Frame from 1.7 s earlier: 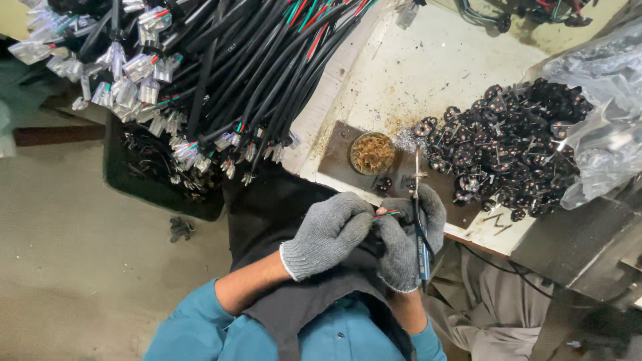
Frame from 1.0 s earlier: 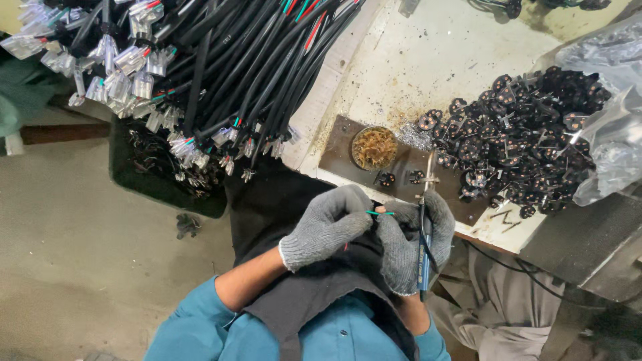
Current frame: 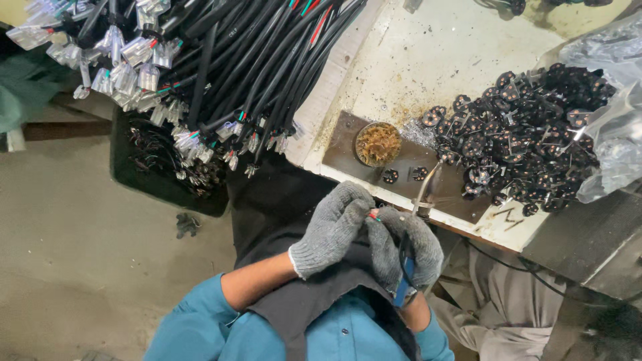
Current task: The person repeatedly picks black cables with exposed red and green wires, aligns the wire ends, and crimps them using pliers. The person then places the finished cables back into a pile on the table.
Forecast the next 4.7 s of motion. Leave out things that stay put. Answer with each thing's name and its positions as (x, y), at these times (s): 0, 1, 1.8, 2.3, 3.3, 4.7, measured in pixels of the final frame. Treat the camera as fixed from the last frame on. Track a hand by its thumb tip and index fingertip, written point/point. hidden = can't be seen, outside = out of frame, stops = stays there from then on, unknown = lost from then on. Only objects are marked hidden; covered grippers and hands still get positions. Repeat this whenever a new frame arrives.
blue-handled soldering iron: (409, 231) (427, 219) (400, 202) (423, 234) (408, 235) (421, 234)
black cable with red and green wires: (347, 221) (348, 223) (333, 185) (325, 204) (324, 196) (328, 199)
round black contact disc: (390, 175) (390, 175) (381, 179) (373, 180) stops
left hand: (358, 203)/(367, 208) (369, 218)/(367, 214) (362, 165)/(355, 164) (371, 196)/(362, 186) stops
right hand: (375, 224)/(392, 216) (385, 218)/(426, 192) (383, 189)/(394, 180) (418, 226)/(415, 215) (404, 224)/(402, 216) (405, 220)/(402, 214)

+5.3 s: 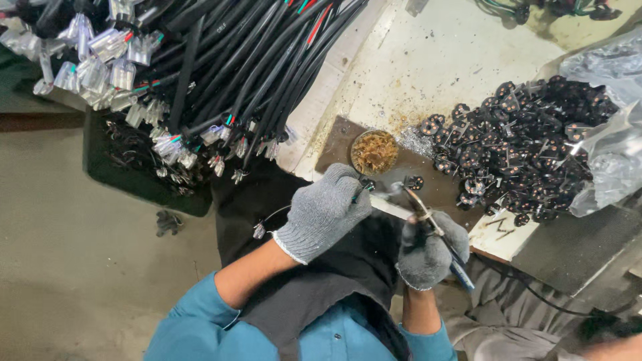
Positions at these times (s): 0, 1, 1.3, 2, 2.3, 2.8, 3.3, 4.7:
blue-handled soldering iron: (439, 234) (427, 212) (437, 210) (425, 233) (401, 211) (398, 215) (429, 242) (420, 238)
round black contact disc: (414, 183) (399, 189) (395, 190) (400, 183) stops
right hand: (422, 221)/(429, 219) (388, 203)/(432, 192) (396, 195)/(444, 190) (416, 230)/(456, 206) (387, 210)/(403, 189) (380, 207)/(381, 191) (411, 223)/(411, 212) (412, 230)/(409, 214)

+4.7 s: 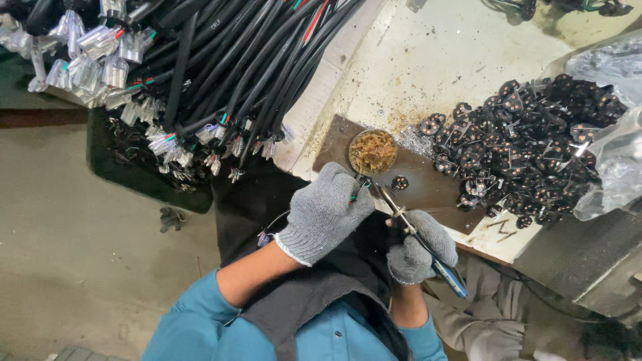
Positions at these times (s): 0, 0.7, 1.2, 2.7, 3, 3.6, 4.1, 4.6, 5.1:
blue-handled soldering iron: (419, 239) (446, 226) (434, 203) (399, 234) (407, 230) (446, 230) (389, 217) stops
black cable with red and green wires: (321, 205) (320, 205) (321, 205) (332, 219) (342, 230) (330, 220) (327, 207) (322, 204) (324, 209)
round black contact disc: (364, 182) (365, 181) (366, 182) (372, 204) (369, 206) (364, 209) (365, 199) (359, 201) (359, 190)
left hand: (368, 194)/(352, 190) (368, 194)/(352, 191) (369, 196)/(354, 191) (357, 230)/(363, 217) (367, 232)/(363, 228) (358, 223)/(354, 217) (353, 196)/(348, 189) (349, 194)/(348, 186) (357, 209)/(350, 194)
right hand: (412, 230)/(409, 214) (438, 216)/(451, 199) (398, 193)/(433, 183) (376, 235)/(397, 227) (372, 239)/(405, 226) (393, 224)/(437, 217) (352, 206)/(380, 199) (349, 206)/(369, 195) (366, 205)/(390, 202)

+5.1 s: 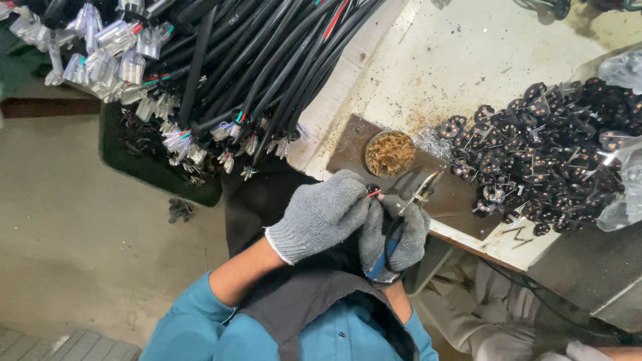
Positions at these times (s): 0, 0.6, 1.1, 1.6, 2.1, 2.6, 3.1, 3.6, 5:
blue-handled soldering iron: (397, 223) (427, 247) (407, 250) (424, 236) (422, 246) (409, 246) (414, 242) (480, 271) (433, 202)
round black contact disc: (372, 191) (374, 190) (374, 191) (375, 189) (376, 192) (374, 186) (374, 185) (376, 182) (365, 173)
left hand: (369, 210)/(363, 195) (375, 204)/(361, 199) (379, 207)/(366, 197) (377, 203)/(364, 197) (380, 211)/(366, 198) (377, 201)/(363, 195) (377, 195)/(363, 190) (377, 192)/(366, 185) (366, 184)/(352, 179)
right hand: (378, 205)/(404, 204) (410, 231)/(411, 215) (403, 232)/(402, 225) (416, 234)/(409, 220) (408, 237)/(409, 226) (407, 231)/(404, 224) (407, 229)/(405, 218) (461, 229)/(485, 223) (412, 204)/(440, 187)

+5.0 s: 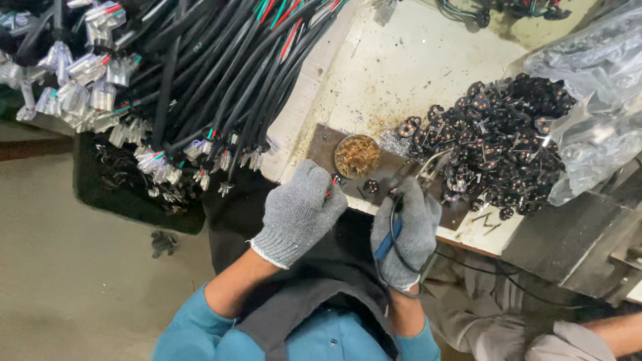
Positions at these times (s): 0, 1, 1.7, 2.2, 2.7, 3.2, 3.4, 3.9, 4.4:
blue-handled soldering iron: (403, 201) (375, 210) (399, 211) (401, 203) (463, 257) (425, 242) (410, 225) (436, 226) (390, 234)
black cable with red and green wires: (309, 207) (310, 208) (302, 262) (360, 157) outside stops
black cable with red and green wires: hidden hidden hidden hidden hidden (254, 104) (247, 71) (332, 228) (313, 229)
round black contact disc: (337, 179) (335, 182) (313, 204) hidden hidden hidden hidden hidden hidden
left hand: (339, 190)/(325, 187) (337, 191)/(325, 186) (286, 249)/(303, 229) unknown
right hand: (385, 205)/(407, 185) (379, 211)/(387, 180) (385, 195)/(396, 185) (387, 190)/(405, 181) (410, 205)/(423, 194) (402, 213)/(408, 203) (389, 204)/(398, 191) (389, 221)/(423, 194) (364, 230)/(396, 208)

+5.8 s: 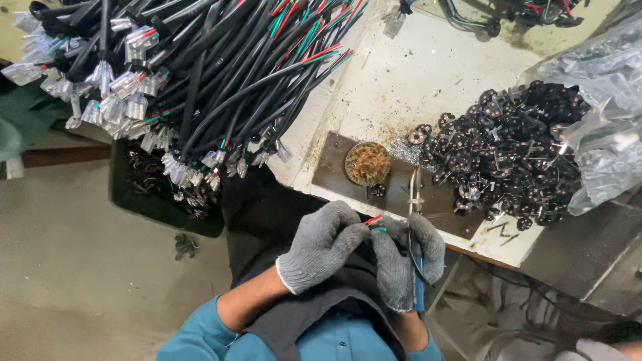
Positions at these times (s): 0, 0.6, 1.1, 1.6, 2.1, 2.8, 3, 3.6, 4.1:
blue-handled soldering iron: (414, 241) (414, 242) (414, 243) (413, 236) (414, 247) (417, 242) (414, 242) (412, 235) (386, 226)
black cable with red and green wires: (341, 235) (339, 233) (335, 240) (328, 245) (337, 237) (330, 247) (336, 242) (328, 226) (323, 211)
round black contact disc: (378, 191) (378, 191) (378, 191) (378, 191) (378, 191) (378, 191) (378, 191) (378, 191) (364, 194)
left hand: (360, 229)/(354, 227) (358, 231)/(354, 229) (349, 237)/(346, 246) (345, 231)/(352, 230) (353, 222)/(354, 225) (357, 249)/(351, 251) (361, 240)/(357, 228) (351, 219)/(345, 213) (352, 201)/(340, 198)
right hand: (380, 233)/(418, 216) (380, 237)/(417, 217) (376, 237)/(410, 220) (377, 238)/(410, 212) (375, 243)/(403, 233) (374, 239)/(400, 221) (379, 237)/(416, 221) (392, 217)/(423, 211) (371, 208)/(381, 201)

